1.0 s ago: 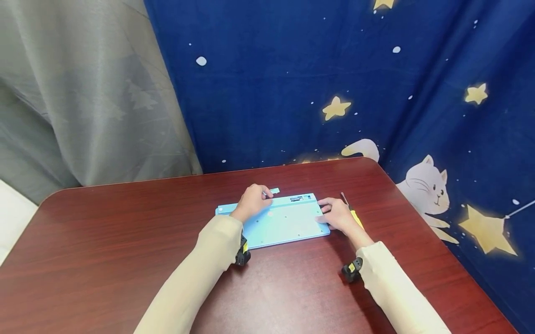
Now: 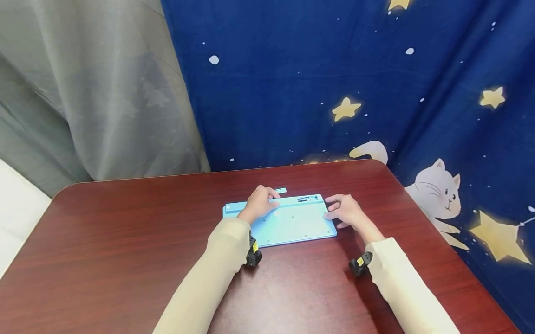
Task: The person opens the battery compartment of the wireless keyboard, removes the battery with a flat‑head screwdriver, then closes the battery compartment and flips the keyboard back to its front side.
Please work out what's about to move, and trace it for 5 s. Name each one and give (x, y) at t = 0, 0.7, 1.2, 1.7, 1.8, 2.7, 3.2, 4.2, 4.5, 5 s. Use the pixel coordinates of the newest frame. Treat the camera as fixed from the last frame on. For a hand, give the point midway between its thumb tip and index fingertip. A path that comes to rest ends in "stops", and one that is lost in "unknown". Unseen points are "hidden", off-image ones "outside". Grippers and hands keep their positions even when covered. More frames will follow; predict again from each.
yellow-handled flat-head screwdriver: (359, 215) (359, 215) (359, 215) (359, 215) (359, 215) (358, 215) (354, 212) (340, 206) (336, 203) (333, 200)
right hand: (321, 209) (339, 193) (358, 195) (359, 211) (359, 214) (355, 221) (351, 218) (337, 210) (334, 205) (333, 202)

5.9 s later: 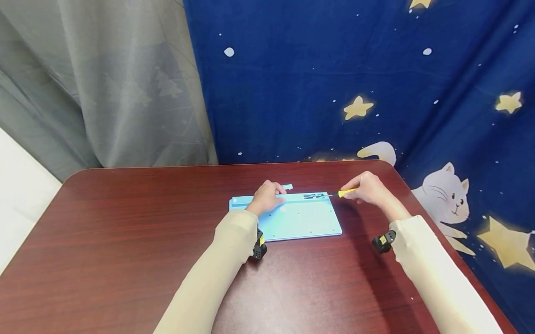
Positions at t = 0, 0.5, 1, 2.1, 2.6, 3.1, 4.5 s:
yellow-handled flat-head screwdriver: (341, 193) (338, 187) (330, 183) (342, 193) (339, 187) (340, 188) (349, 208)
right hand: (340, 194) (338, 187) (329, 179) (341, 193) (338, 186) (339, 187) (347, 211)

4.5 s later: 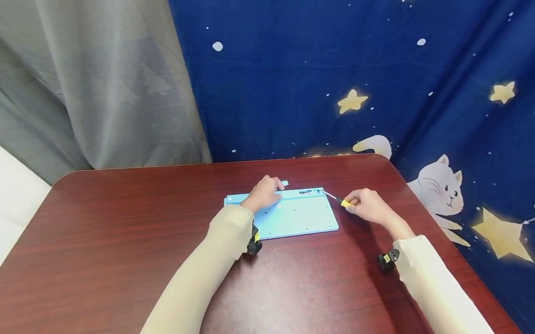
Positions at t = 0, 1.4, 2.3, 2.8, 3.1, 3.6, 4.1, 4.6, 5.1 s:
yellow-handled flat-head screwdriver: (344, 203) (356, 208) (357, 209) (354, 210) (351, 210) (356, 209) (356, 208) (356, 208) hidden
left hand: (278, 194) (304, 192) (310, 190) stops
right hand: (343, 206) (354, 212) (353, 213) (353, 210) (350, 211) (353, 211) (355, 207) (339, 205) (324, 209)

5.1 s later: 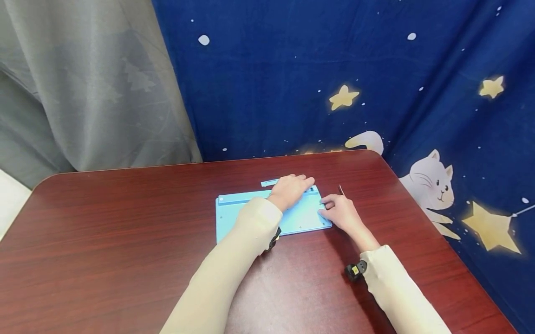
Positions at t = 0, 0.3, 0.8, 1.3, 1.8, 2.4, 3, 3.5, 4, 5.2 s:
small cylindrical battery: hidden hidden (302, 187) (299, 182) (286, 181) hidden hidden (253, 187) stops
left hand: (301, 187) (300, 188) (300, 186) (297, 182) (284, 182) (271, 183) (258, 184) (250, 186) stops

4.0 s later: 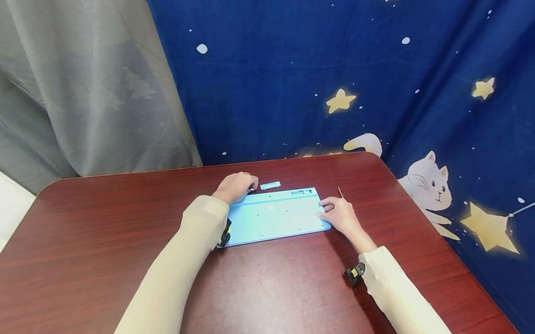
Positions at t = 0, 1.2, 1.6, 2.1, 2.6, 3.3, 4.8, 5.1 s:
left hand: (247, 189) (247, 189) (246, 189) (242, 195) stops
right hand: (315, 209) (315, 209) (315, 210) (315, 210) (315, 210) (312, 201) (273, 180) (268, 181)

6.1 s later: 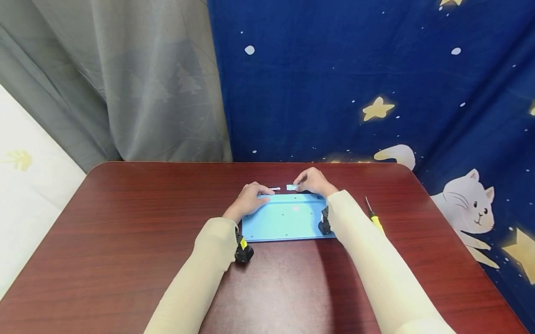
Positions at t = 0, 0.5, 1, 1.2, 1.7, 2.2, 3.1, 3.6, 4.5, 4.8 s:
small light blue battery cover: (296, 187) (295, 186) (303, 184) (306, 186) (315, 187) (325, 191) (328, 195) stops
right hand: (291, 188) (292, 187) (298, 184) (302, 184) (310, 186) (320, 190) stops

